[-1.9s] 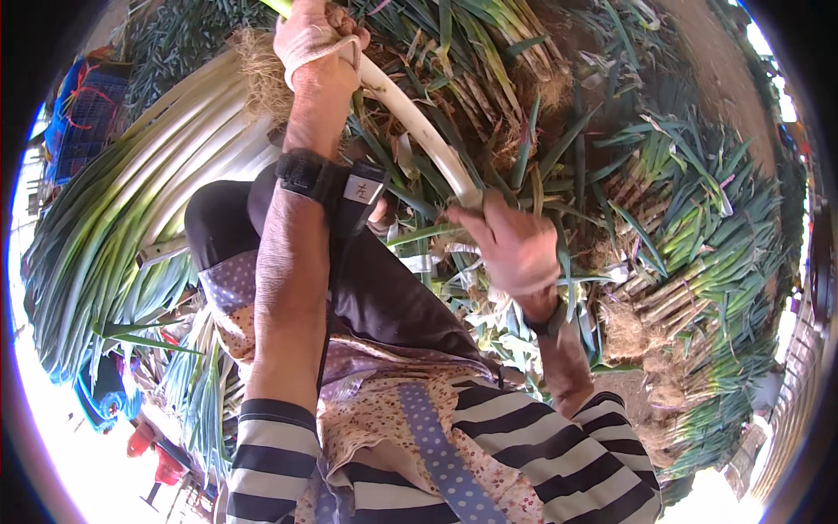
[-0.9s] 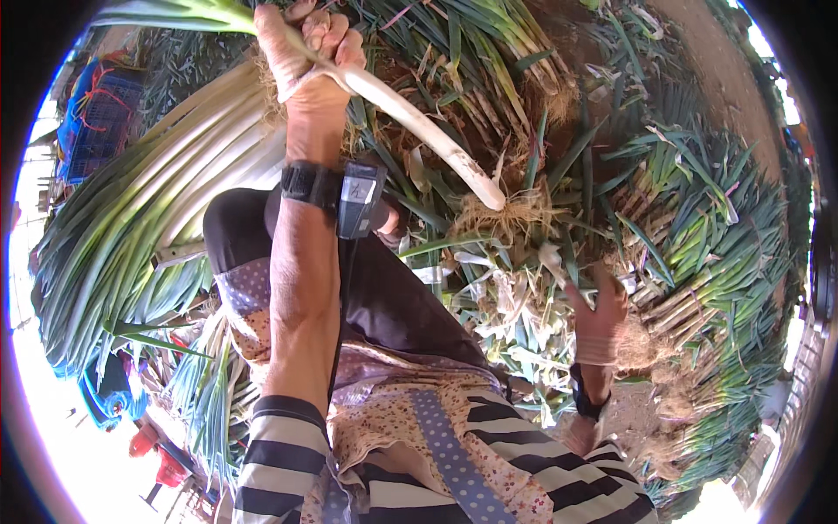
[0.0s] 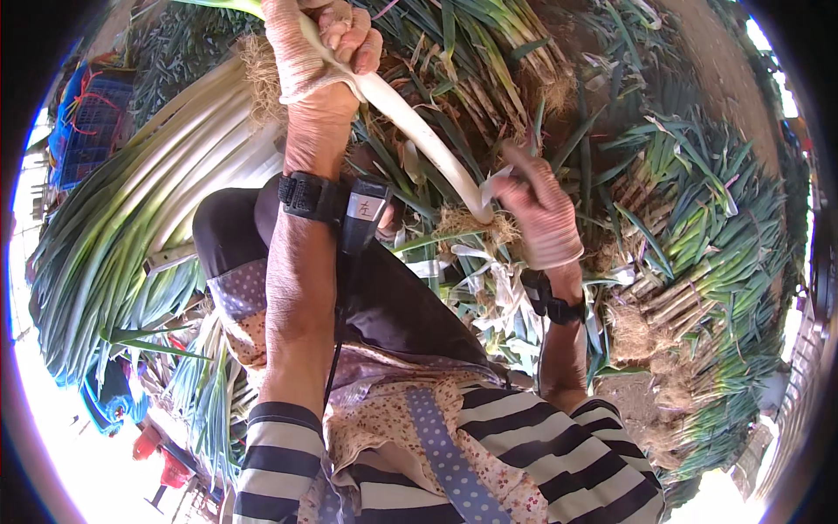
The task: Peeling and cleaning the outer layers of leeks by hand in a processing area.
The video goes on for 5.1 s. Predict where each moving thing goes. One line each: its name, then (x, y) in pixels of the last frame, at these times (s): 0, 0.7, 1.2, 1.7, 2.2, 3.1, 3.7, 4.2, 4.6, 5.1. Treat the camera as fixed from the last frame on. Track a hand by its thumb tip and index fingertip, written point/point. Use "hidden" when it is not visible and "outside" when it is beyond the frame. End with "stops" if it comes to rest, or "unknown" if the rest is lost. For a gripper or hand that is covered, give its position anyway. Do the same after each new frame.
long leek with roots: (343, 65) (329, 67) (390, 35) (361, 46) (392, 20) (329, 8) (202, 77) (109, 173) (115, 173) hidden
left hand: outside (253, 7)/(280, 2) outside/(392, 13) outside/(338, 8) (456, 40)/(457, 63) (437, 52)/(436, 73) (68, 98)/(87, 78) (68, 210)/(72, 223) (83, 212)/(69, 207) (79, 198)/(70, 190)
right hand: (507, 172)/(511, 149) (522, 276)/(529, 268) (422, 109)/(454, 85) (545, 260)/(571, 233) (475, 175)/(476, 173) (444, 176)/(448, 165) (452, 161)/(442, 147) (237, 78)/(232, 66) (244, 81)/(245, 73) (371, 37)/(383, 25)

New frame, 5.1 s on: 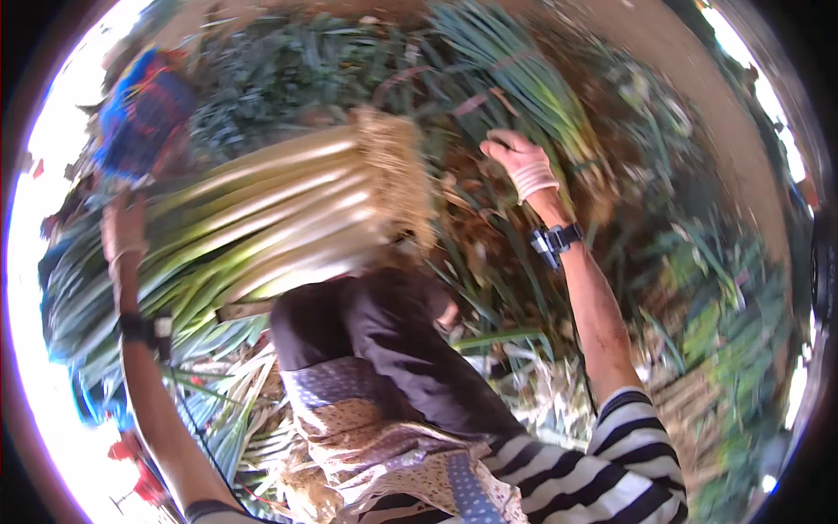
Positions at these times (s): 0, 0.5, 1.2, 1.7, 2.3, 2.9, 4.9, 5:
long leek with roots: hidden (575, 193) (562, 151) (654, 218) (715, 321) (813, 305) (567, 195) (614, 219)
left hand: (140, 198)/(130, 183) (505, 135)/(525, 130) (522, 153)/(530, 155) (547, 173)/(546, 183) (646, 257)/(645, 277) (584, 210)/(573, 222) (566, 135)/(581, 147) (579, 155)/(587, 164)
right hand: (483, 151)/(490, 138) (545, 282)/(548, 273) (530, 228)/(543, 229) (602, 341)/(613, 333) (646, 416)/(666, 409) (617, 328)/(624, 316) (567, 327)/(604, 287) (557, 308)/(581, 298)

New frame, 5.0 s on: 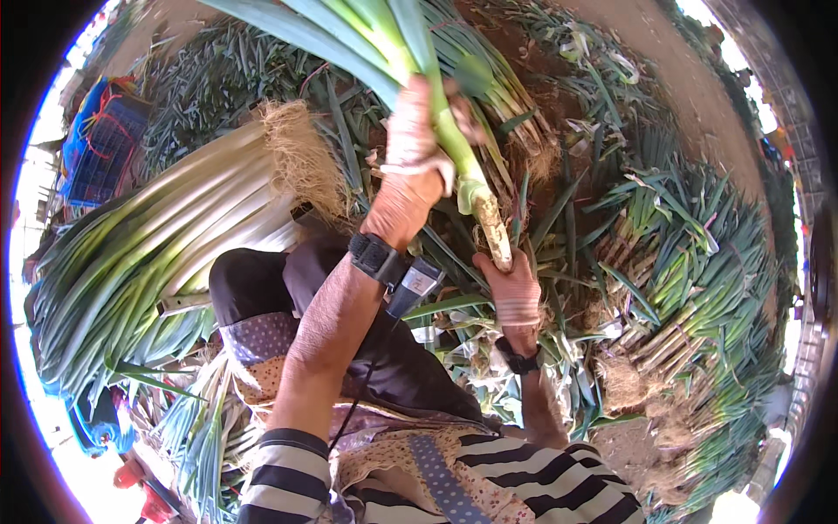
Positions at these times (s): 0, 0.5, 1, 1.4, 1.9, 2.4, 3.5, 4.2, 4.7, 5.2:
long leek with roots: (448, 134) (478, 132) (431, 149) (424, 153) (432, 156) (430, 171) (388, 137) (351, 153) (371, 169) (375, 178)
left hand: (424, 86)/(451, 97) (467, 112)/(501, 104) (430, 85)/(439, 77) (415, 77)/(439, 73) (433, 85)/(450, 88) (440, 90)/(430, 96) (279, 82)/(361, 71) (313, 87)/(341, 102) (318, 85)/(353, 87) (284, 75)/(329, 78)
right hand: (474, 261)/(504, 248) (482, 277)/(484, 268) (459, 232)/(494, 186) (461, 277)/(469, 266) (446, 240)/(447, 226) (475, 327)/(477, 329) (475, 227)/(494, 205) (482, 210)/(482, 197) (483, 278)/(481, 257) (549, 356)/(556, 344)

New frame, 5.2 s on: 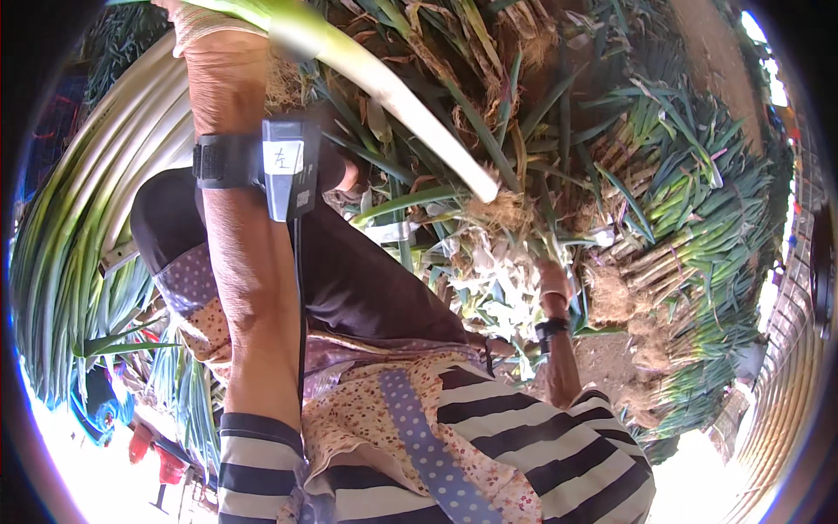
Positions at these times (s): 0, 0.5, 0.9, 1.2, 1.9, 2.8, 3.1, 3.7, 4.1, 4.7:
long leek with roots: (314, 37) (304, 18) (287, 4) (281, 9) (289, 20) (285, 41) (265, 41) (275, 22) (269, 8) (310, 14)
right hand: (537, 260)/(545, 247) (480, 176)/(518, 156) (464, 132)/(545, 103) (455, 67)/(467, 56) (409, 59)/(413, 45) (447, 152)/(455, 122) (480, 216)/(476, 217) (479, 192)/(489, 177) (548, 227)/(580, 211) (479, 188)/(500, 186)

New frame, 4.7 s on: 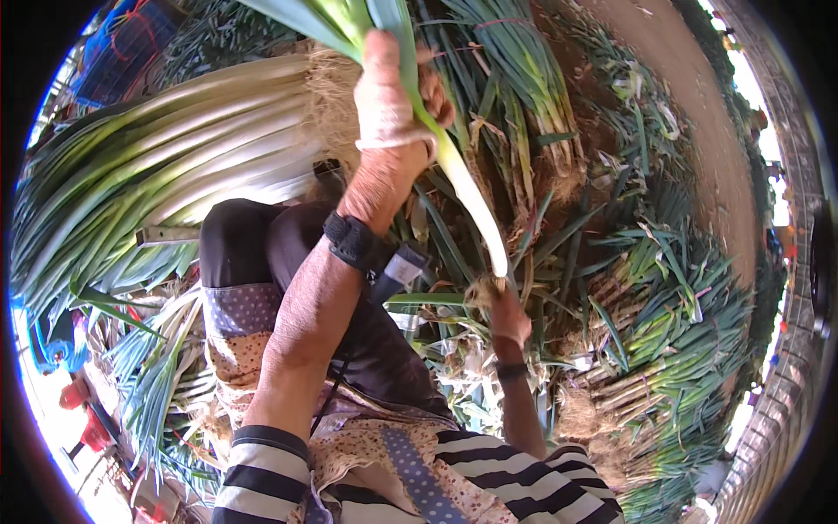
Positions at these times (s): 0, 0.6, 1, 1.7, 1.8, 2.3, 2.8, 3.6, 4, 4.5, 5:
long leek with roots: (422, 115) (365, 91) (133, 59) (137, 127) (142, 124) (174, 109) (184, 108) hidden hidden hidden hidden
long leek with roots: hidden hidden hidden hidden hidden hidden hidden hidden (530, 126) (511, 106) (681, 156)
left hand: (378, 30)/(434, 58) (222, 59)/(320, 49) unknown
right hand: (494, 304)/(511, 306) (487, 261)/(501, 235) (339, 92)/(349, 62) (298, 93)/(310, 82) (306, 92)/(318, 80) (304, 88)/(318, 80) (314, 74)/(314, 68) (499, 215)/(501, 214) (497, 241)/(498, 244) (482, 204)/(500, 202) (536, 304)/(543, 311)

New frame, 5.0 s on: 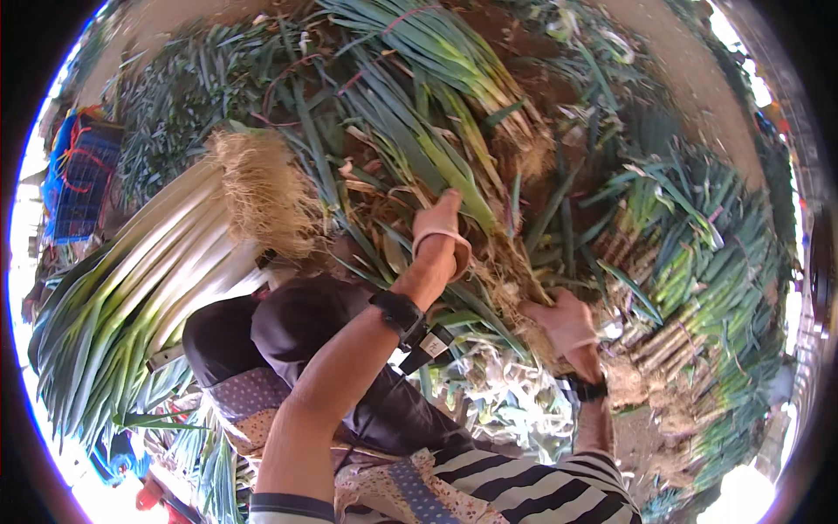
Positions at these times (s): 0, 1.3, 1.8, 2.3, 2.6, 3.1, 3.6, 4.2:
long leek with roots: (471, 203) (493, 316) (446, 329) (391, 232) (338, 272) (353, 174) (334, 174) (310, 217)
left hand: (452, 189)/(444, 210) (480, 184)/(477, 186) (425, 107)/(457, 115) (421, 122)/(423, 115) (339, 93)/(365, 105) (238, 123)/(312, 77) (167, 169)/(267, 104) (185, 183)/(303, 154)
right hand: (524, 306)/(538, 306) (505, 263)/(501, 260) (494, 353)/(500, 326) (451, 247)/(445, 249) (490, 323)/(480, 317) (460, 270)/(465, 268) (530, 328)/(556, 307) (399, 216)/(393, 187)

